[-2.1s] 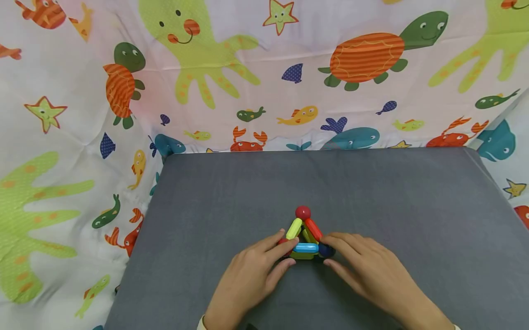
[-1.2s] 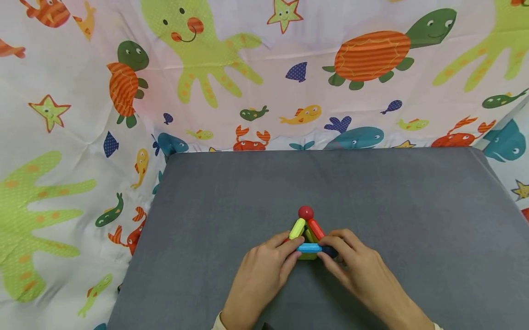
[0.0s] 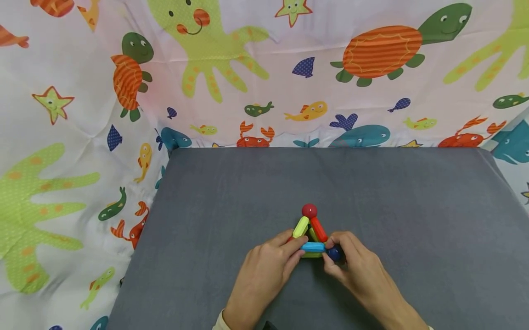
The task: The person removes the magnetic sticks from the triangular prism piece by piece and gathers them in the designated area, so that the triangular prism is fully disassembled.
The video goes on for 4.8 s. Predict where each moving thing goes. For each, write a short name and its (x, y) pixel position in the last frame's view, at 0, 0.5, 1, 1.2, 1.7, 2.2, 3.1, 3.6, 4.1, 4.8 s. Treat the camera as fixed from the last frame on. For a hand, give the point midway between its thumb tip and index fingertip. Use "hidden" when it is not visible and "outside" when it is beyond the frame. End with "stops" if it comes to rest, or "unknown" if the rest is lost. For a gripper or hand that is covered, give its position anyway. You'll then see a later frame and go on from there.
dark blue magnetic ball: (335, 253) (341, 254) (361, 230) (367, 220) (385, 191) (388, 166) (385, 157) stops
right hand: (327, 250) (334, 251) (351, 230) (358, 219) (378, 193) (383, 167) (382, 156) (362, 171) (330, 218) (316, 228)

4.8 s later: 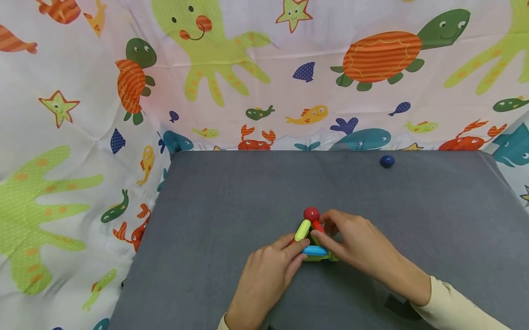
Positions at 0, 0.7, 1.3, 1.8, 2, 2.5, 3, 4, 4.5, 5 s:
short red magnetic stick: (319, 228) (327, 225) (327, 222) (330, 221) (333, 219) (352, 197) (359, 173) (356, 161) (357, 159) (362, 159)
right hand: (317, 231) (322, 226) (320, 224) (321, 221) (324, 219) (348, 200) (360, 175) (361, 160) (361, 160) (336, 186)

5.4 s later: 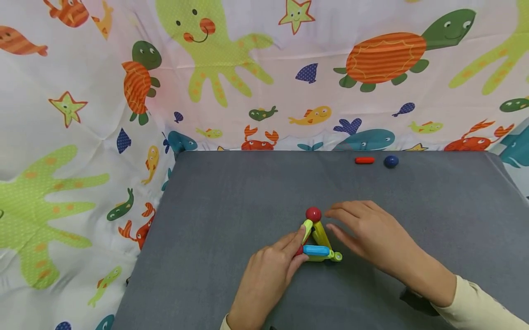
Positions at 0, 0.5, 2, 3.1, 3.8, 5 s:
short light blue magnetic stick: (317, 250) (312, 251) hidden (358, 208) (366, 187) (362, 169)
right hand: (326, 222) (312, 253) (306, 253) (352, 208) (366, 189) (364, 170)

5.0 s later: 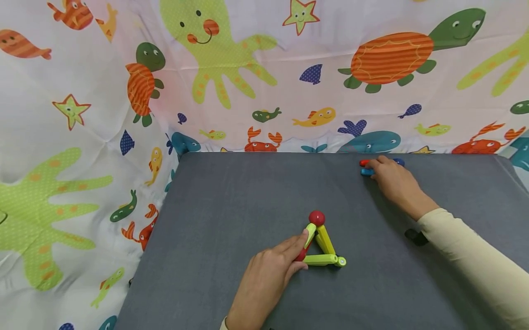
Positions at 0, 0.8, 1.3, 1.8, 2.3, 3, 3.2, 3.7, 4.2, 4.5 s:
short lime green magnetic stick: (341, 262) (341, 262) (341, 262) (341, 262) (341, 262) (342, 261) (344, 261) (349, 259) stops
right hand: (369, 173) (370, 175) (353, 205) (347, 243) (340, 263) (336, 262) (338, 261) (346, 258) (350, 260) (343, 261)

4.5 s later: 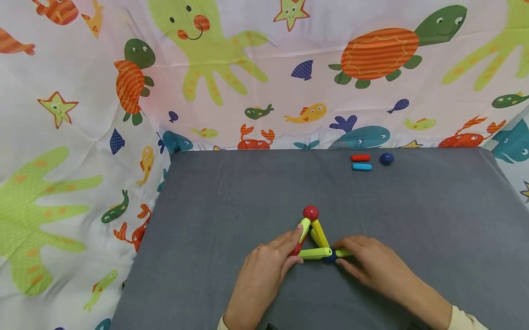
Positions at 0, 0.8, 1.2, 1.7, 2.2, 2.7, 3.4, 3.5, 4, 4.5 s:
short lime green magnetic stick: (345, 253) (344, 253) (347, 254) (362, 223) (366, 188) (362, 176) stops
right hand: (336, 255) (337, 253) (339, 253) (354, 225) (364, 190) (361, 179) (359, 178) (360, 178) (366, 178) (337, 219)

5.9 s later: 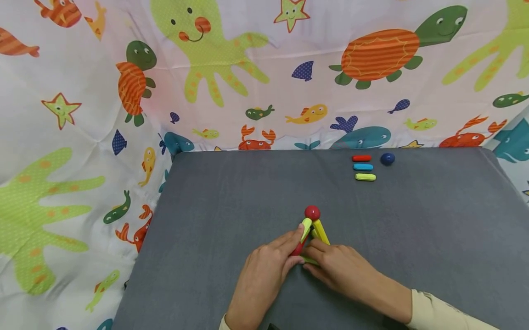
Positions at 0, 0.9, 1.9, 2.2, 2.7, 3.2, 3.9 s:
long lime green magnetic stick: (307, 256) (307, 256) (334, 253) (363, 235) (400, 205) (411, 178) (412, 160)
right hand: (304, 262) (303, 258) (325, 255) (352, 237) (394, 208) (406, 181) (406, 160)

